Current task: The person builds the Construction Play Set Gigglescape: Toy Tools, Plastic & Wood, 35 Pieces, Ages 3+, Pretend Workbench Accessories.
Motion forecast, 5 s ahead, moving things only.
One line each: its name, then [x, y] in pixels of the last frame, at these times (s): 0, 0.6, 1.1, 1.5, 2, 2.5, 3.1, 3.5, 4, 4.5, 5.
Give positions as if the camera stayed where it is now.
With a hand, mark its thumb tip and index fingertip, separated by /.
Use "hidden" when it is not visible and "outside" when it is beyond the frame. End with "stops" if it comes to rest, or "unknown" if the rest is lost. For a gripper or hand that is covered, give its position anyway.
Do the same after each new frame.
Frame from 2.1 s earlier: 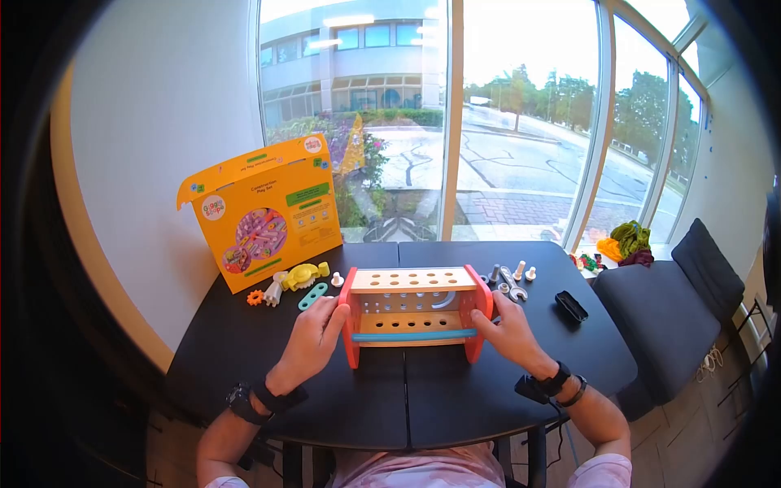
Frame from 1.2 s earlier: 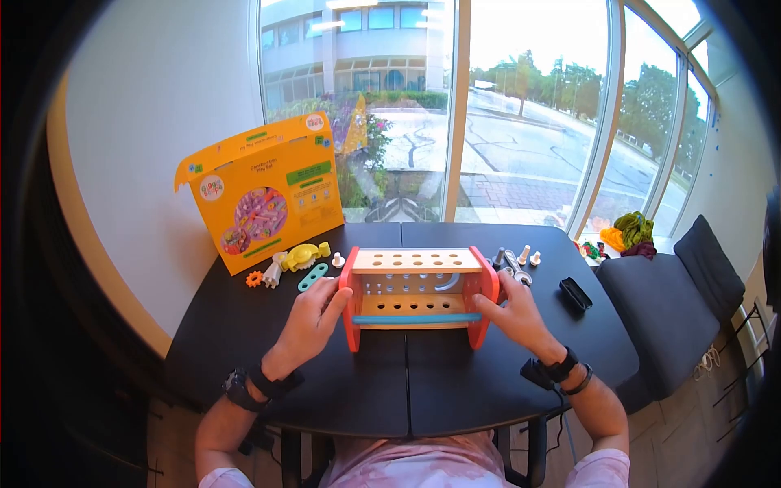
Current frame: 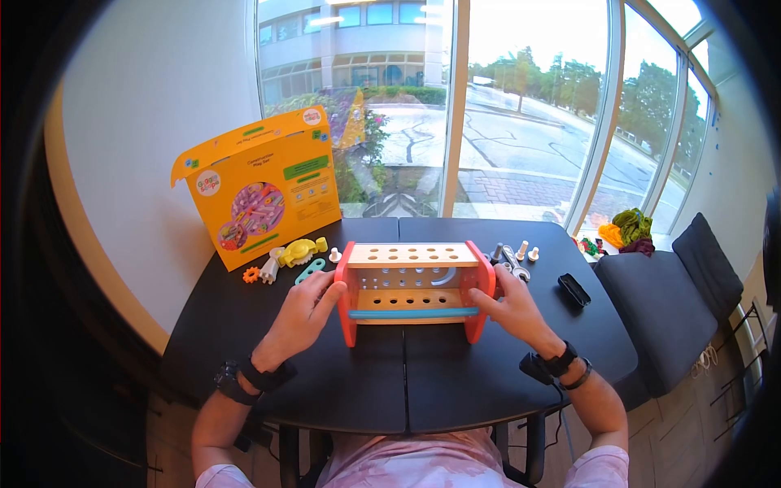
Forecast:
light gray toy wrench: [514, 264] [514, 264] [514, 264] [513, 270] [514, 291] [526, 257] [408, 316] [389, 317] [382, 347] [383, 357] [387, 325]
white toy nut: hidden hidden [325, 279] [325, 279] [327, 278] [322, 281] [358, 305] [374, 319] [374, 316] [379, 332] hidden
left hand: [343, 286]/[344, 277] [326, 273]/[330, 263] [281, 266]/[283, 251] [296, 278]/[298, 269] [325, 286]/[329, 274] [320, 282]/[322, 279] [345, 302]/[357, 293] [362, 311]/[371, 305] [359, 287]/[362, 301] [322, 293]/[326, 295] [353, 315]/[358, 298]
right hand: [472, 291]/[484, 290] [474, 282]/[484, 281] [530, 267]/[522, 263] [531, 280]/[517, 272] [523, 286]/[520, 287] [540, 272]/[538, 263] [460, 321]/[439, 294] [437, 333]/[415, 304] [404, 367]/[383, 359] [402, 370]/[389, 371] [399, 334]/[389, 335]

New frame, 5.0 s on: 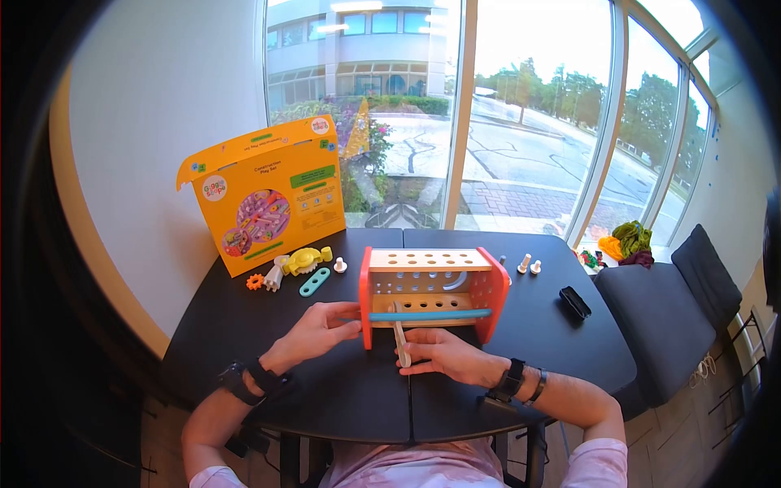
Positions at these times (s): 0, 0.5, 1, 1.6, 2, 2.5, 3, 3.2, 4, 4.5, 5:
wooden toy toolbox with red sides: [432, 294] [451, 290] stops
light gray toy wrench: [400, 337] [406, 328] [405, 324] [402, 326] [401, 321] stops
white toy bolt: [339, 265] [339, 265] [343, 266] [376, 295] stops
left hand: [360, 325]/[365, 308] [361, 301]/[360, 284] [342, 265]/[337, 256] [379, 302]/[378, 291] [377, 305]/[380, 285] [377, 300]/[379, 282] [375, 294]/[375, 280] [376, 300]/[375, 292] [378, 292]/[376, 276] [377, 295]/[374, 283] [376, 294]/[375, 282]
right hand: [405, 344]/[395, 345] [410, 331]/[401, 330] [409, 331]/[401, 331] [405, 333]/[396, 331] stops

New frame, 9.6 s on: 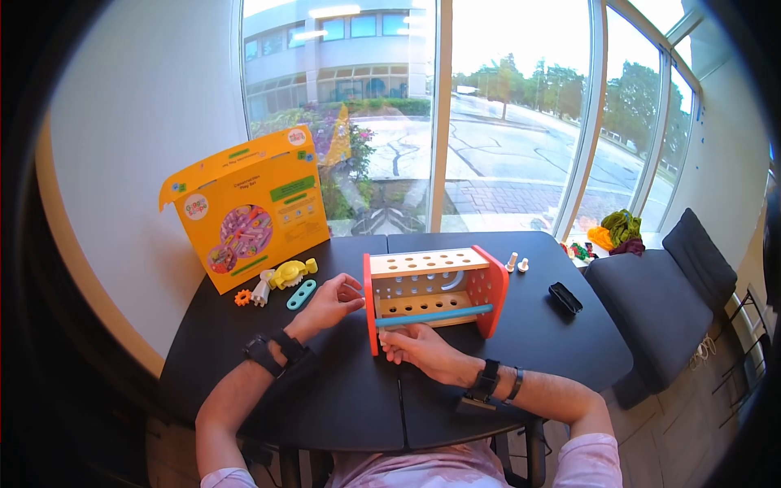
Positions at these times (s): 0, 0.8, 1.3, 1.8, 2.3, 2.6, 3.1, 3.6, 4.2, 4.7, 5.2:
wooden toy toolbox with red sides: [434, 295] [434, 295] [426, 296] [426, 297] [427, 298] [426, 296] [423, 296] [411, 296] stops
light gray toy wrench: [381, 325] [382, 324] [391, 351] [386, 334] [372, 333] [372, 330] [374, 338] [405, 353] [419, 339] [416, 341] [396, 329]
left hand: [363, 303]/[358, 289] [363, 303]/[352, 289] [357, 300]/[347, 288] [357, 304]/[347, 291] [357, 305]/[345, 290] [357, 304]/[344, 289] [354, 303]/[345, 287] [348, 301]/[338, 283] [321, 268]/[314, 252] [366, 322]/[367, 309] [390, 346]/[396, 332]
right hand: [382, 335]/[377, 339] [384, 336]/[379, 339] [402, 358]/[398, 364] [392, 346]/[384, 341] [370, 340]/[366, 343] [372, 337]/[365, 343] [383, 357]/[373, 354] [414, 382]/[404, 380] [421, 370]/[407, 366] [415, 371]/[401, 369] [444, 353]/[439, 347]

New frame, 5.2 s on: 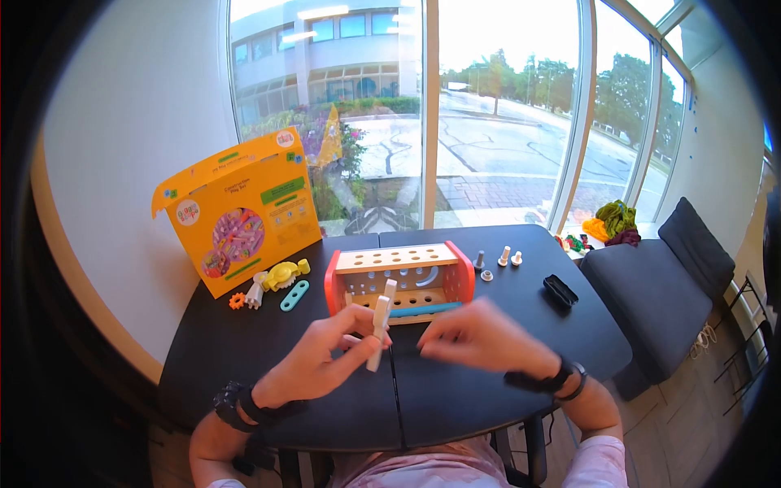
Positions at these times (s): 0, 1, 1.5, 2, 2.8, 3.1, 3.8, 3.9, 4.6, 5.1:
light gray toy wrench: [381, 326] [360, 317] [359, 302] [366, 302] [401, 329] [404, 327] [416, 295] [418, 294] [417, 292] [417, 288]
dark gray toy nut: hidden hidden [403, 285] [394, 286] [399, 295] [401, 296] [415, 271] [416, 272] [414, 271] hidden
dark gray toy bolt: [480, 260] [480, 260] [480, 260] [480, 260] [480, 260] [480, 258] [454, 218] [442, 212] [416, 239] [410, 240]
left hand: [376, 343]/[382, 329] [353, 335]/[357, 309] [343, 316]/[355, 291] [349, 321]/[360, 292] [394, 342]/[415, 329] [396, 335]/[414, 326] [410, 296]/[425, 293] [412, 295]/[427, 291] [413, 290]/[425, 287] [410, 284]/[422, 284]
right hand: [431, 349]/[427, 342] [466, 244]/[468, 244] [417, 289]/[412, 286] [411, 284]/[401, 288] [475, 207]/[480, 223] [477, 253]/[488, 246] [452, 212]/[448, 205] [441, 209]/[439, 202] [416, 238]/[416, 225] [409, 242]/[405, 230]

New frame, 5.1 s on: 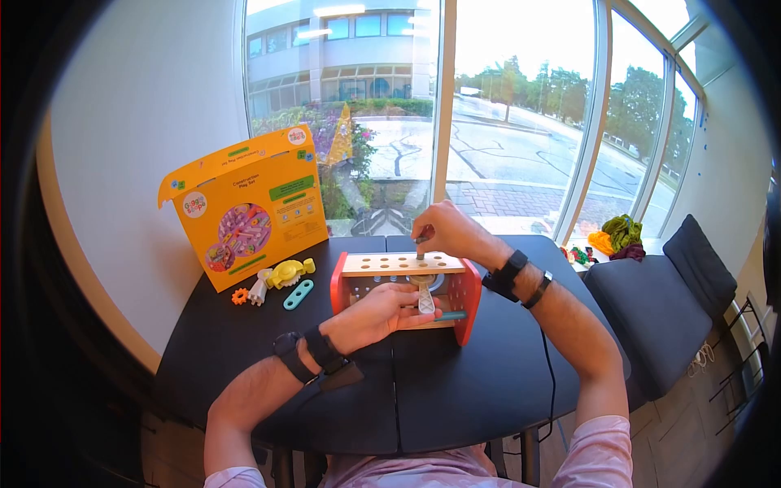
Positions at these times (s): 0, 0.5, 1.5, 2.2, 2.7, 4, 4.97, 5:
right hand: [419, 249]/[416, 236] [419, 253]/[416, 242] [410, 253]/[428, 249] stops

